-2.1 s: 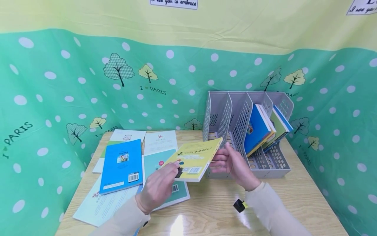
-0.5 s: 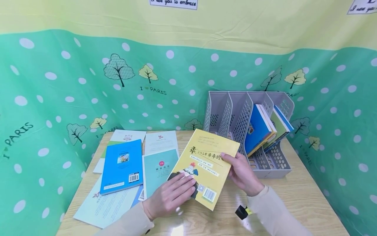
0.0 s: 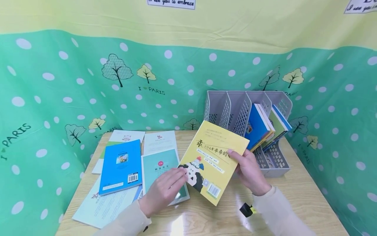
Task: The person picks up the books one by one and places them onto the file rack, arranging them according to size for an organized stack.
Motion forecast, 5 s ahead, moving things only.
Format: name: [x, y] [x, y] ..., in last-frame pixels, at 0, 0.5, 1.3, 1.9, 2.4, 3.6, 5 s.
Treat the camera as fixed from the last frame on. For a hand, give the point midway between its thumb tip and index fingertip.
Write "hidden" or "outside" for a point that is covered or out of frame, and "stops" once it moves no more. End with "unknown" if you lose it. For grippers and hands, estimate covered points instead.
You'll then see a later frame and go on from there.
yellow book with panda illustration: [213, 161] [228, 156] [249, 147] [254, 143] [252, 139] [239, 131] [233, 130]
left hand: [183, 182] [171, 173] [144, 167] [134, 166] stops
right hand: [226, 147] [241, 147] [258, 144] [264, 142] [260, 139] [241, 131] [230, 131]

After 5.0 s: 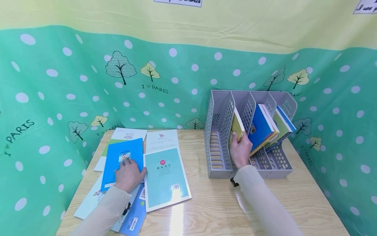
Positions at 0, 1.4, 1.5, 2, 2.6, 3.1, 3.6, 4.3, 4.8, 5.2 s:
bright blue book: [124, 164] [124, 164] [124, 164] [124, 164] [124, 164] [123, 164] [122, 164] [119, 162] [124, 150] [131, 151]
left hand: [134, 166] [134, 165] [134, 165] [134, 166] [136, 169] [138, 172] [136, 170] [127, 165] [120, 160] [117, 155]
right hand: [234, 131] [229, 135] [229, 135] [229, 138] [234, 142] [242, 149] [244, 152] [238, 157] [230, 156] [226, 155]

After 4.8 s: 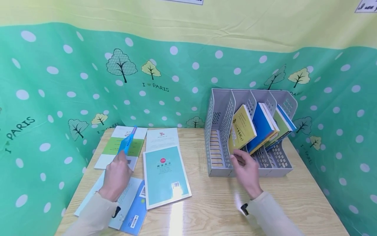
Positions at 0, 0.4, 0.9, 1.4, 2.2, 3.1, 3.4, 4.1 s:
bright blue book: [124, 148] [131, 149] [143, 144] [159, 145] [182, 151] [191, 160] [192, 160] [200, 157]
left hand: [121, 158] [117, 152] [131, 150] [145, 154] [165, 165] [184, 179] [188, 186] [186, 186]
right hand: [231, 155] [226, 153] [218, 150] [205, 150] [194, 150] [199, 146] [199, 148] [208, 148]

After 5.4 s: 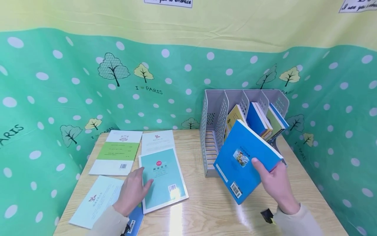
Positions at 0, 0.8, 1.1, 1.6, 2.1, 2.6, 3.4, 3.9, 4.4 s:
bright blue book: [246, 161] [266, 161] [269, 158] [266, 155] [264, 152] [264, 151] [252, 140] [246, 134] [243, 130]
right hand: [257, 154] [277, 154] [278, 152] [274, 149] [274, 146] [273, 143] [257, 135] [249, 132] [247, 135]

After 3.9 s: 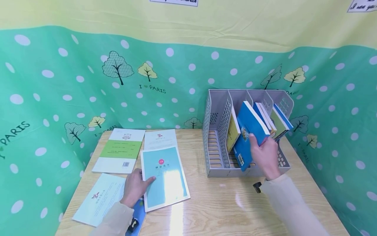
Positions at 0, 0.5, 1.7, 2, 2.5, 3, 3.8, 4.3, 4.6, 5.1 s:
bright blue book: [250, 134] [247, 130] [239, 123] [239, 123] [239, 124] [238, 125] [237, 127] [238, 131] stops
right hand: [253, 132] [250, 136] [237, 126] [237, 126] [235, 127] [234, 128] [234, 134] [236, 139] [239, 143] [238, 148]

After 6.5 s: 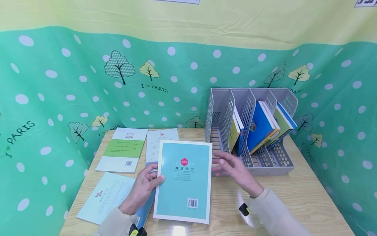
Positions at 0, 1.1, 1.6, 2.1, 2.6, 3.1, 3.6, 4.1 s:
teal book with white border: [184, 180] [190, 185] [190, 184] [190, 178] [189, 177] [194, 174] [206, 164] [217, 157]
left hand: [162, 173] [167, 176] [167, 174] [167, 170] [168, 171] [167, 171] [163, 174] [150, 177]
right hand: [216, 158] [204, 168] [201, 169] [199, 171] [197, 176] [203, 175] [214, 168] [226, 161]

